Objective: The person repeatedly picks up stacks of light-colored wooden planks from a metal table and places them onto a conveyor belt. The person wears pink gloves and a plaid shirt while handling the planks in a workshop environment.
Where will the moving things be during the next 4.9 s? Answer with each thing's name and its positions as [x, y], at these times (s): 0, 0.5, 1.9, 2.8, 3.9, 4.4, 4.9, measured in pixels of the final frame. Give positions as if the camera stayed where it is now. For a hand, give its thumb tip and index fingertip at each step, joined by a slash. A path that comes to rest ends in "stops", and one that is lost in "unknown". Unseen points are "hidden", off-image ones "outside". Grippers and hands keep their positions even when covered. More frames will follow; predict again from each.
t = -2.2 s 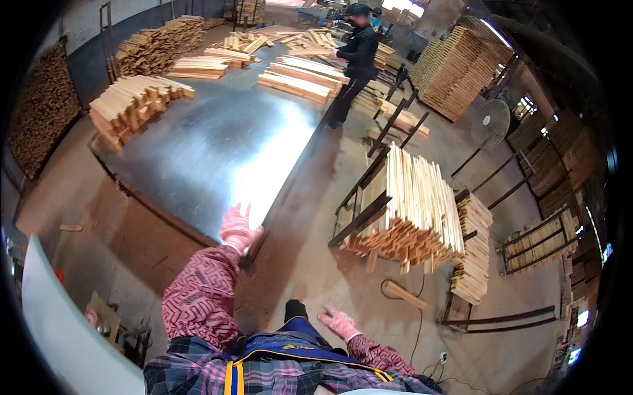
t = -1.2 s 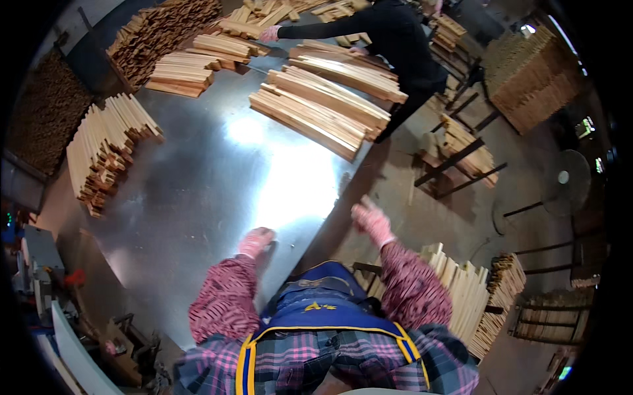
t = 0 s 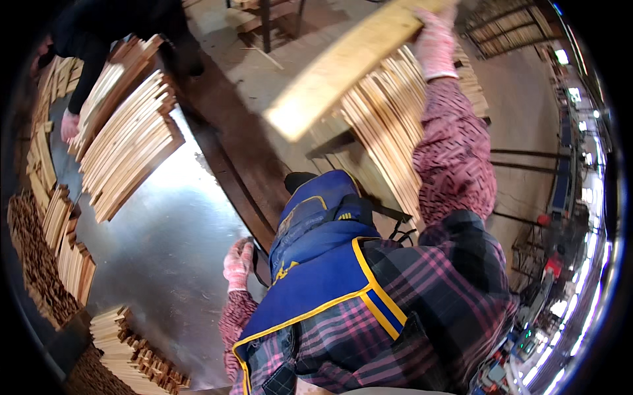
single wide wooden plank: [356, 61] [474, 82] hidden hidden hidden hidden hidden
large bundle of wooden planks: [129, 143] [129, 143] [129, 143] [121, 150] [170, 231] [153, 235] [142, 268]
narrow bundle of short wooden planks: [59, 219] [59, 219] [59, 219] [59, 219] [59, 219] [59, 219] [56, 150]
left hand: [250, 246]/[246, 241] [286, 231]/[280, 226] [224, 248]/[218, 247] [153, 157]/[141, 186] [214, 282]/[221, 300] [125, 217]/[116, 235] [80, 196]/[82, 213]
right hand: [409, 22]/[413, 9] [488, 106]/[489, 96] [172, 93]/[165, 79] [112, 75]/[118, 69] [160, 175]/[160, 171] [84, 127]/[82, 125] [82, 137]/[75, 134]

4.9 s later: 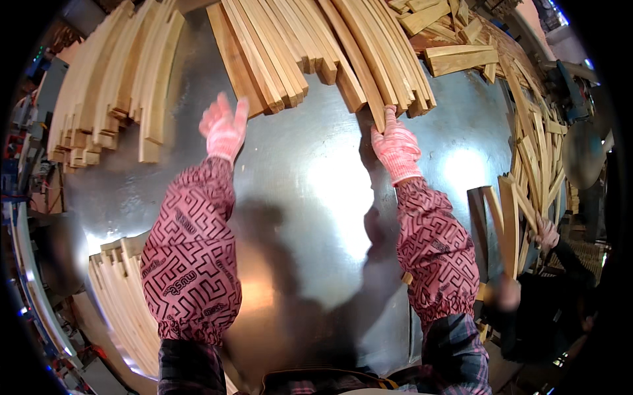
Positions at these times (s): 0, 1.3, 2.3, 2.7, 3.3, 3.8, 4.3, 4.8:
bundle of short wooden planks: [267, 49] [267, 49] [239, 52] [183, 84] [188, 86] [205, 44] [183, 28] [183, 28]
narrow bundle of short wooden planks: [381, 49] [403, 73] [305, 46] [264, 59] [234, 62] [322, 22] [206, 211] [206, 211]
single flat wooden plank: [445, 286] [445, 286] [445, 286] [445, 286] [445, 286] [445, 286] [459, 296] [382, 326]
left hand: [248, 104]/[221, 95] [353, 70]/[353, 45] [253, 99]/[202, 85] [204, 131]/[169, 109] [211, 107]/[154, 94] [268, 74]/[263, 43] [293, 314]/[287, 282] [348, 365]/[345, 333]
right hand: [376, 128]/[393, 107] [427, 116]/[436, 102] [378, 109]/[383, 80] [340, 93]/[340, 56] [274, 105]/[306, 47] [282, 88]/[295, 66] [425, 299]/[450, 274] [367, 342]/[359, 326]

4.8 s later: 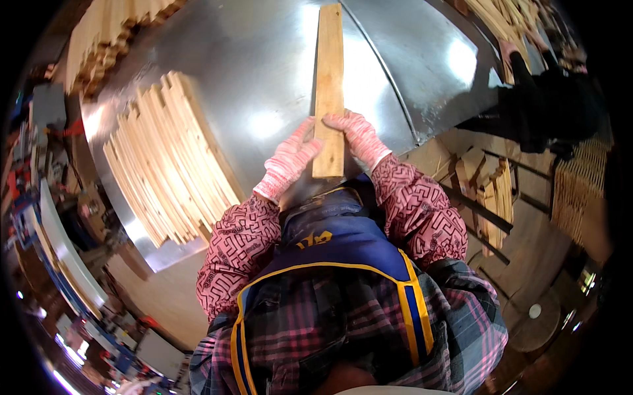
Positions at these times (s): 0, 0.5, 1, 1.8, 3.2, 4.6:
single flat wooden plank: [329, 91] [283, 116] [205, 159] [314, 312] hidden hidden
small bundle of wooden planks: hidden hidden hidden hidden [423, 63] [236, 165]
left hand: [320, 145]/[310, 121] [277, 167]/[300, 158] [274, 185]/[258, 177] [348, 303]/[343, 310] [300, 191]/[280, 164] [252, 189]/[238, 183]
right hand: [327, 116]/[322, 116] [317, 145]/[318, 138] [336, 118]/[345, 118] [304, 200]/[297, 190] [390, 124]/[407, 101] [258, 171]/[262, 160]

